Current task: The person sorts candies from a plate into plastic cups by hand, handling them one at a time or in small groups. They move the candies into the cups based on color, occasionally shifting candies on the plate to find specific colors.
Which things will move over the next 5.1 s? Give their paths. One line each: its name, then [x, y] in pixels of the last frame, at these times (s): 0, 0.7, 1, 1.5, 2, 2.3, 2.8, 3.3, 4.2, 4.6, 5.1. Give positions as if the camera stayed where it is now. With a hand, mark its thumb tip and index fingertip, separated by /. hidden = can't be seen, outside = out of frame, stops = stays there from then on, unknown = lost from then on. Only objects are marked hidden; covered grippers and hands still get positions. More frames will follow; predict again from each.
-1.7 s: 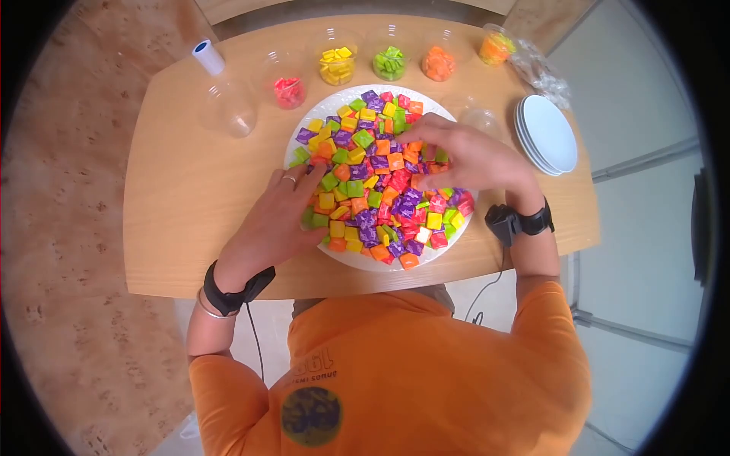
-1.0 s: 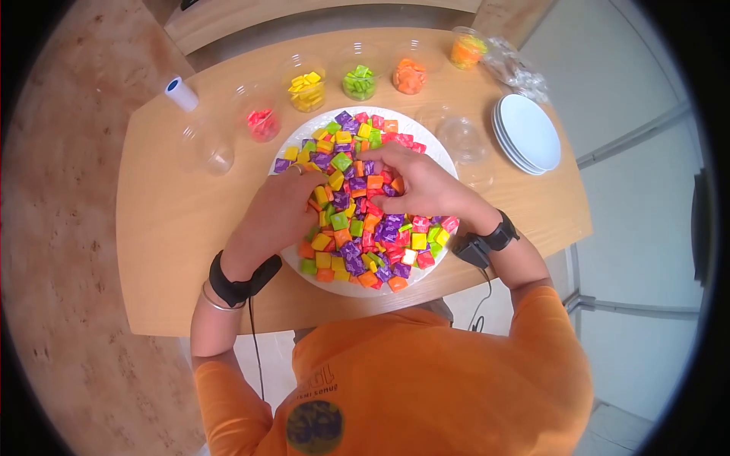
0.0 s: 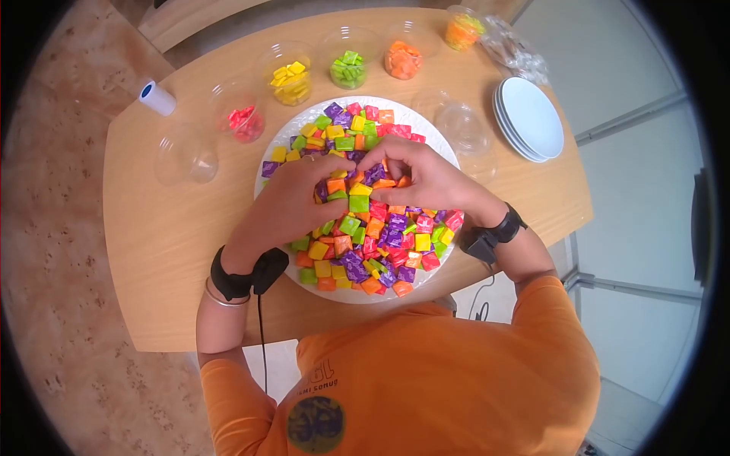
bunch of purple wrapped candies: hidden [324, 184] [318, 176] hidden hidden hidden [327, 154] hidden hidden hidden hidden
left hand: [345, 203]/[349, 165] [347, 201]/[352, 167] [336, 192]/[340, 165] [317, 170]/[338, 146] [364, 178]/[366, 165] [370, 212]/[364, 202] [341, 159]/[334, 151] [344, 165]/[334, 161] [318, 210]/[299, 193] [318, 212]/[302, 199] [345, 160]/[341, 160]
right hand: [381, 200]/[366, 173] [376, 199]/[365, 180] [377, 188]/[371, 177] [381, 168]/[382, 159] [384, 154]/[382, 136] [398, 165]/[397, 139] [382, 167]/[379, 148] [381, 164]/[379, 152] [368, 184]/[374, 160] [384, 169]/[382, 148] [383, 191]/[379, 170]

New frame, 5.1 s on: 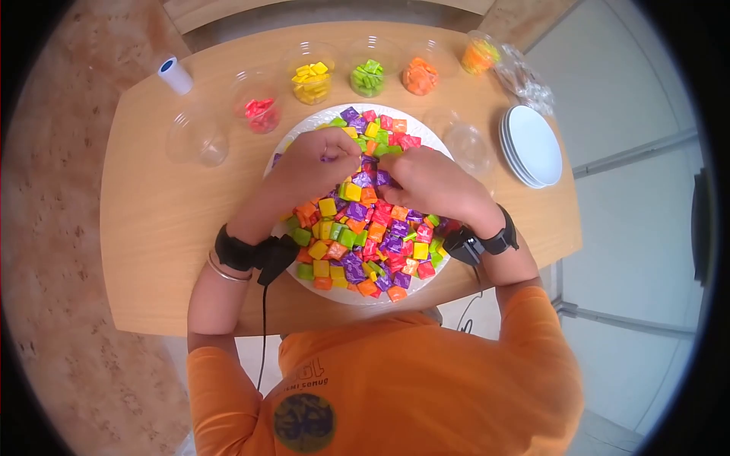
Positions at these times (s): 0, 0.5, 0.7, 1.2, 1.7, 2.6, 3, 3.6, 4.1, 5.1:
bunch of purple wrapped candies: hidden hidden hidden [327, 156] [336, 153] [189, 106] [196, 113] [205, 151] stops
bunch of purple wrapped candies: hidden hidden hidden hidden hidden hidden hidden hidden [376, 107] [360, 120]
left hand: [359, 163]/[355, 162] [364, 196]/[363, 178] [365, 183]/[357, 176] [327, 123]/[340, 138] [344, 124]/[350, 137] [203, 74]/[215, 80] [203, 100]/[202, 103] [323, 156]/[325, 136] [332, 158]/[331, 143] [355, 151]/[344, 135]
right hand: [389, 197]/[388, 177] [392, 164]/[397, 152] [386, 160]/[392, 150] [365, 167]/[377, 151] [370, 161]/[380, 153] [358, 165]/[340, 141] [361, 166]/[348, 152] [385, 164]/[386, 155] [380, 116]/[373, 103] [358, 141]/[347, 124]

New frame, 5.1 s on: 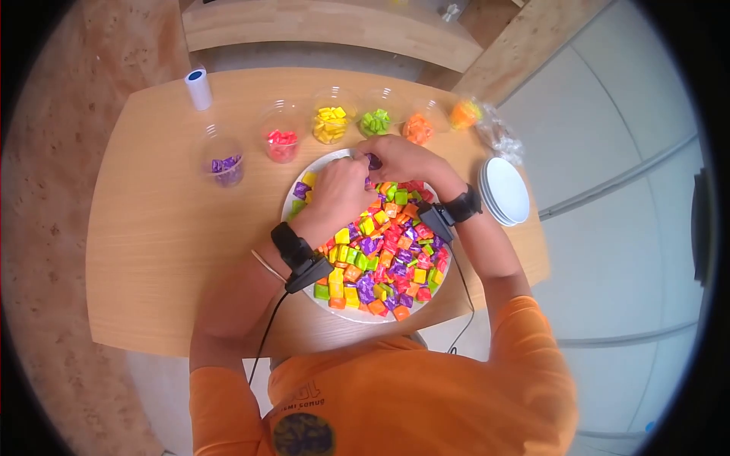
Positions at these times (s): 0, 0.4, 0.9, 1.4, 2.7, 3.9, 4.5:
bunch of purple wrapped candies: [373, 162] [385, 161] [362, 172] [295, 123] hidden hidden hidden
bunch of purple wrapped candies: hidden hidden hidden hidden [378, 195] [330, 193] hidden
left hand: [368, 188]/[360, 174] [367, 180]/[361, 179] [352, 140]/[376, 154] [304, 94]/[315, 106] [375, 161]/[385, 184] [330, 204]/[326, 187] [347, 195]/[331, 195]
right hand: [370, 180]/[361, 165] [382, 170]/[377, 164] [357, 177]/[352, 159] [381, 179]/[377, 162] [386, 200]/[378, 189] [389, 193]/[387, 184] [371, 204]/[364, 185]

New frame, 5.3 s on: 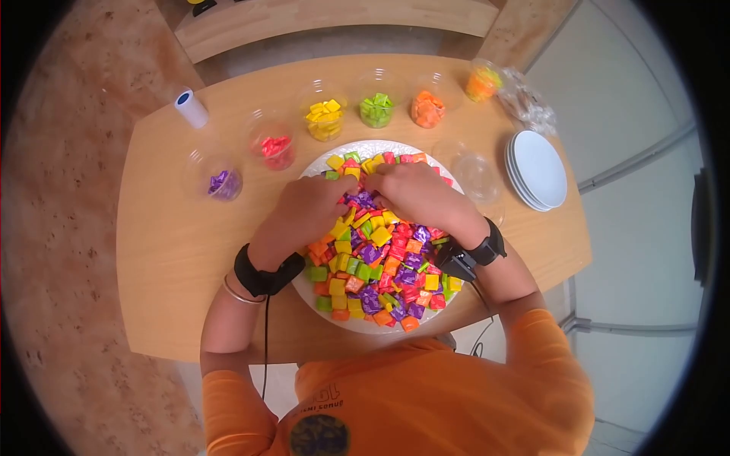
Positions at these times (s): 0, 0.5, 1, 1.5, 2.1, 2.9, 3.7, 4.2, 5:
bunch of purple wrapped candies: hidden hidden [317, 172] [355, 194] [186, 139] hidden hidden hidden hidden
left hand: [345, 209]/[351, 191] [348, 206]/[349, 193] [313, 133]/[334, 163] [354, 161]/[377, 178] [213, 131]/[214, 128] [332, 263]/[344, 205] [367, 230]/[375, 192] [352, 291]/[371, 219] [383, 267]/[394, 235]
right hand: [379, 202]/[375, 191] [384, 210]/[381, 197] [374, 210]/[365, 191] [382, 190]/[371, 173] [384, 186]/[380, 168] [473, 254]/[470, 215] [389, 246]/[378, 196] [440, 314]/[443, 250] [397, 263]/[398, 227]

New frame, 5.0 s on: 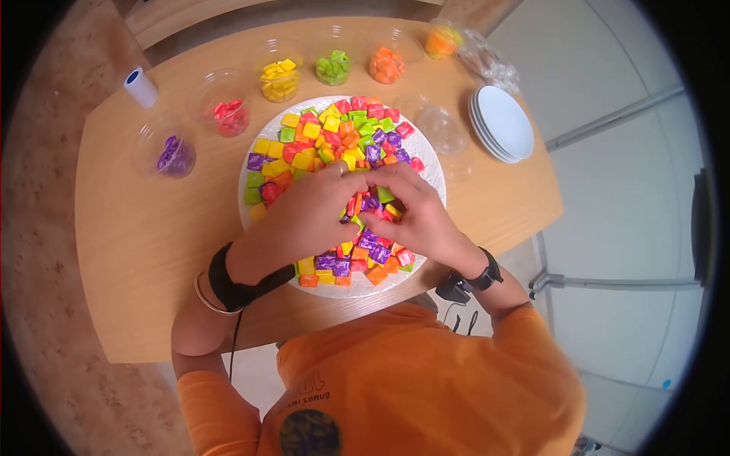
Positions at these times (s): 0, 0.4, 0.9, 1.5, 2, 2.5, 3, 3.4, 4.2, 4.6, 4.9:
small bunch of red wrapped candies: hidden hidden hidden hidden [389, 167] [379, 143] [360, 82] [210, 102] hidden hidden hidden
purple wrapped candy: hidden hidden hidden hidden hidden hidden hidden [339, 177] [147, 94] hidden hidden
left hand: [354, 224]/[362, 188] [318, 201]/[328, 160] [326, 199]/[319, 160] [339, 182]/[330, 173] [365, 205]/[361, 162] [362, 203]/[364, 180] [349, 199]/[358, 186] [338, 189]/[344, 172] [162, 93]/[174, 80] [176, 114]/[172, 102] [324, 211]/[312, 184]
right hand: [368, 218]/[367, 179] [347, 190]/[328, 141] [386, 197]/[367, 160] [371, 202]/[359, 170] [396, 182]/[394, 170] [381, 154]/[374, 142] [360, 92]/[359, 82] [231, 58]/[225, 45] [391, 171]/[389, 156] [369, 210]/[344, 179] [360, 205]/[330, 171]

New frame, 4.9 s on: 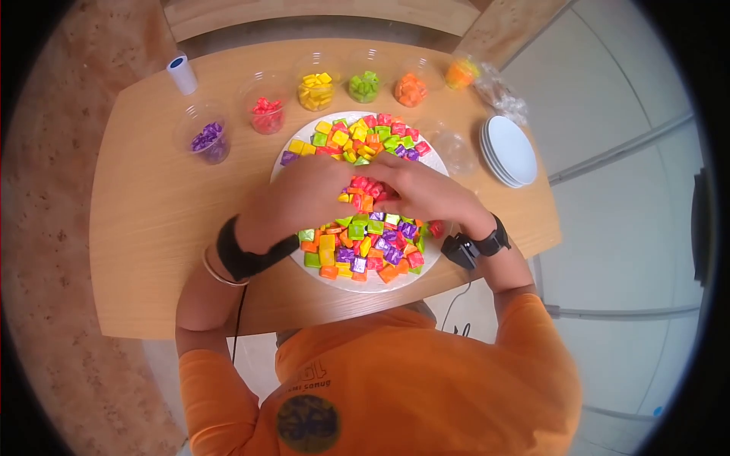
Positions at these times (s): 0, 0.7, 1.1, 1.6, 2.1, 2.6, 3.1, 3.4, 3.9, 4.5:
small bunch of red wrapped candies: [359, 184] [351, 179] [297, 107] [247, 100] hidden hidden hidden hidden hidden hidden
small bunch of red wrapped candies: [378, 190] [376, 190] [356, 134] hidden hidden hidden hidden hidden hidden hidden
small bunch of yellow wrapped candies: hidden hidden hidden hidden hidden [342, 165] [345, 164] [337, 157] [345, 151] [345, 141]
left hand: [350, 208]/[341, 184] [349, 186]/[343, 177] [296, 121]/[293, 120] [243, 102]/[245, 83] [310, 193]/[319, 160] [320, 190]/[331, 161] [346, 175]/[347, 150] [336, 166]/[344, 144] [339, 158]/[348, 146] [336, 146]/[335, 142]
right hand: [381, 207]/[358, 174] [388, 205]/[373, 187] [367, 152]/[354, 136] [318, 83]/[309, 69] [374, 201]/[357, 177] [379, 192]/[369, 154] [368, 173]/[350, 139] [368, 171]/[351, 145] [377, 173]/[366, 159] [392, 156]/[380, 143]

